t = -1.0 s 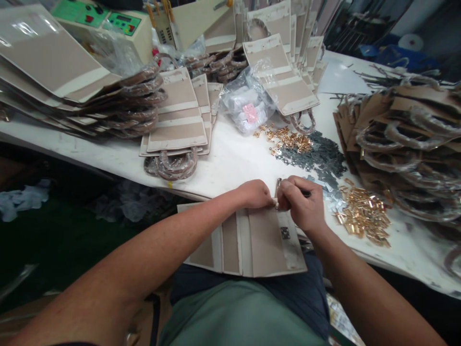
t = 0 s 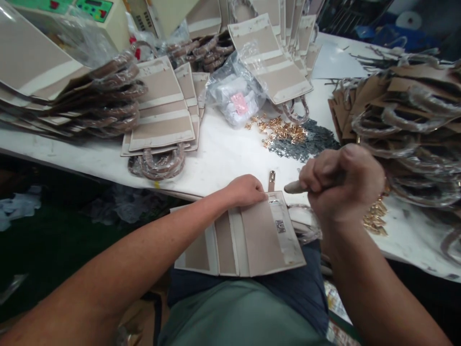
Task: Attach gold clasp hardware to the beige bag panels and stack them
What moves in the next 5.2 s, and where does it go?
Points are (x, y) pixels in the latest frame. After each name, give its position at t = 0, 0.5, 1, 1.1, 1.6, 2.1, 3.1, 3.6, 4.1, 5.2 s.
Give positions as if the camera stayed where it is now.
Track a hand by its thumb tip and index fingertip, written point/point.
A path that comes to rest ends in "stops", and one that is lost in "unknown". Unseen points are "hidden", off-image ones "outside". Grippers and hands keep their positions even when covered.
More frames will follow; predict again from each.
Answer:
wrapped hand pressing tool: (304, 185) (288, 199) (284, 201) (288, 206) (299, 206) (301, 226) (308, 223) (309, 222) (302, 220) (304, 233)
left hand: (266, 199)/(259, 204) (266, 199)/(258, 204) (267, 201)/(262, 195) (272, 219)/(270, 199) (271, 276)/(283, 232) (272, 275)/(282, 231) (274, 270)/(285, 232) (274, 268)/(285, 232) (272, 268)/(284, 232) (273, 271)/(284, 235)
right hand: (319, 161)/(316, 184) (297, 167)/(305, 188) (287, 175)/(293, 192) (289, 175)/(296, 193) (297, 170)/(301, 192) (306, 198)/(312, 216) (326, 201)/(328, 215) (334, 200)/(332, 216) (334, 196)/(331, 211) (321, 217)/(324, 237)

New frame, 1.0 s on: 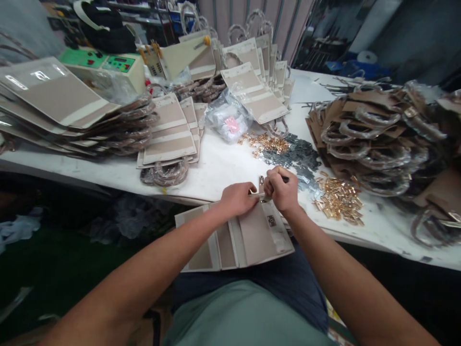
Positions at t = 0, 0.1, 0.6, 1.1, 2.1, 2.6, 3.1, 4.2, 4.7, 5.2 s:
beige and brown bag panel with handles: (232, 238) (232, 238) (231, 235) (231, 233) (233, 227) (234, 226) (231, 227) (229, 231) (231, 233) (236, 252)
wrapped hand pressing tool: (268, 192) (271, 195) (277, 192) (281, 209) (287, 208) (287, 207) (285, 208) (279, 209) (302, 244) hidden
left hand: (258, 198)/(255, 194) (262, 211)/(260, 196) (266, 264)/(273, 223) (266, 262)/(272, 222) (268, 259)/(275, 224) (268, 256)/(275, 224) (266, 257)/(275, 224) (267, 260)/(274, 226) (270, 260)/(274, 236) (200, 209)/(195, 179)
right hand: (267, 171)/(275, 185) (269, 171)/(276, 185) (271, 166)/(278, 182) (281, 186)/(288, 201) (297, 188)/(302, 200) (302, 186)/(304, 200) (305, 185)/(306, 198) (286, 194)/(294, 211) (324, 231)/(331, 253) (337, 217)/(333, 215)

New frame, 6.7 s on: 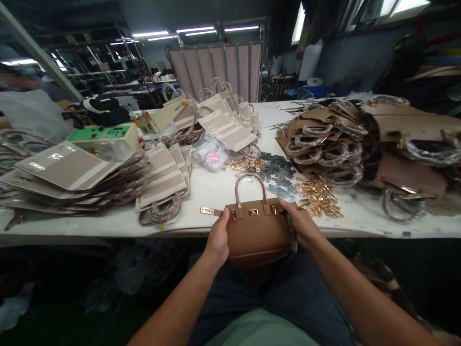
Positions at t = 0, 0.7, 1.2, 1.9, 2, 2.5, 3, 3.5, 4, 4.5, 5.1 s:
beige and brown bag panel with handles: (258, 235) (249, 237) (246, 235) (254, 228) (255, 228) (255, 229) (250, 246) (254, 256) (255, 271) (254, 275) (252, 277)
left hand: (228, 208)/(238, 205) (223, 208)/(232, 211) (224, 211)/(232, 211) (233, 211)/(240, 201) (241, 211)/(246, 203) (261, 219)/(253, 212) (260, 226)/(254, 225) (260, 228)/(258, 230) (262, 245)/(267, 242) (266, 249)/(270, 247) (263, 244)/(264, 246)
right hand: (279, 200)/(276, 206) (274, 201)/(279, 218) (257, 212)/(254, 199) (272, 203)/(270, 212) (273, 203)/(273, 212) (268, 207)/(271, 216) (265, 226)/(271, 227) (264, 224)/(271, 226) (258, 232)/(269, 231) (265, 240)/(270, 245) (264, 240)/(270, 251)

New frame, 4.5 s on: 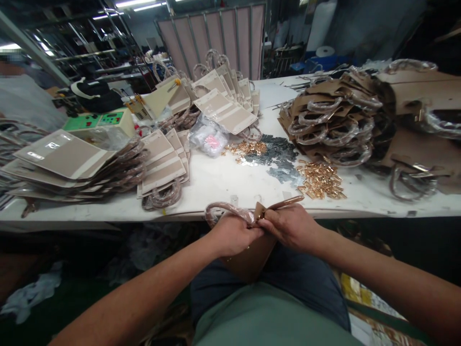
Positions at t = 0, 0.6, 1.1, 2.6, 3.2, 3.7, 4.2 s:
beige and brown bag panel with handles: (251, 254) (249, 255) (240, 246) (246, 221) (248, 219) (253, 217) (262, 216)
left hand: (263, 230)/(268, 228) (261, 225)/(262, 227) (253, 228)/(253, 224) (205, 201)/(209, 199) (210, 200)/(222, 200) (229, 204)/(235, 199) (249, 217)/(251, 212)
right hand: (262, 221)/(268, 225) (260, 221)/(267, 232) (257, 216)/(267, 232) (269, 189)/(276, 206) (273, 186)/(279, 201) (253, 218)/(261, 226) (255, 215)/(261, 219)

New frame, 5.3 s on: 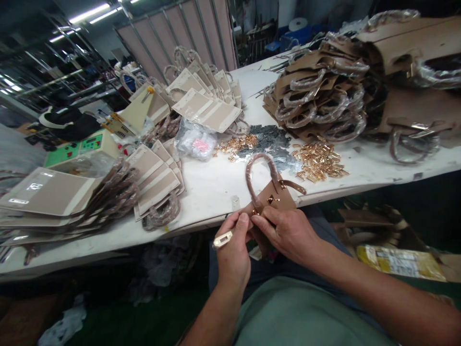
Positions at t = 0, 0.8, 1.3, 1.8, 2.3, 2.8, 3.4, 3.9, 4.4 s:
beige and brown bag panel with handles: (268, 213) (258, 213) (268, 243) (293, 264) (288, 226) (286, 216) (281, 211) (279, 208) hidden
wrapped hand pressing tool: hidden hidden hidden hidden hidden (248, 195) (254, 200) (241, 200) (231, 202)
left hand: (246, 214)/(246, 211) (228, 202)/(232, 203) (213, 217)/(167, 178) (219, 276)/(234, 228) (248, 222)/(251, 220) (248, 212)/(250, 217) stops
right hand: (255, 218)/(265, 228) (249, 233)/(248, 211) (278, 181)/(275, 180) (278, 203)/(271, 199) (257, 192)/(253, 191) (249, 173)/(249, 177) (263, 174)/(268, 190) (232, 193)/(244, 205) (217, 199)/(233, 209)

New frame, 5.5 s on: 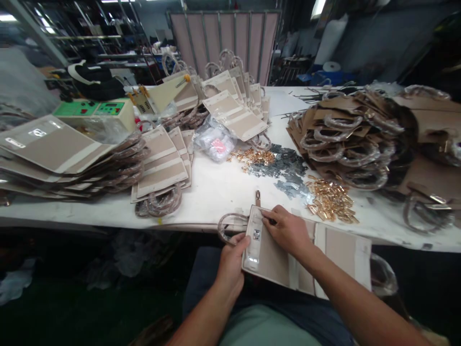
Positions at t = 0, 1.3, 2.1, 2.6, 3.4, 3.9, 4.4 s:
beige and brown bag panel with handles: (306, 255) (299, 249) (296, 248) (293, 254) (297, 255) (302, 253) (300, 248)
wrapped hand pressing tool: hidden hidden hidden (302, 232) hidden hidden (282, 203)
small metal backing plate: hidden hidden (293, 181) (262, 210) (258, 213) (258, 215) (258, 217)
left hand: (250, 237)/(246, 237) (254, 229)/(257, 212) (253, 232)/(255, 213) (255, 233)/(256, 212) (254, 213)/(255, 207) (265, 213)/(252, 217) (261, 209)/(253, 214)
right hand: (266, 219)/(262, 214) (265, 226)/(260, 218) (298, 186)/(298, 188) (269, 213)/(267, 214) (264, 217)/(262, 218) (266, 217)/(264, 217) (296, 175)/(293, 188)

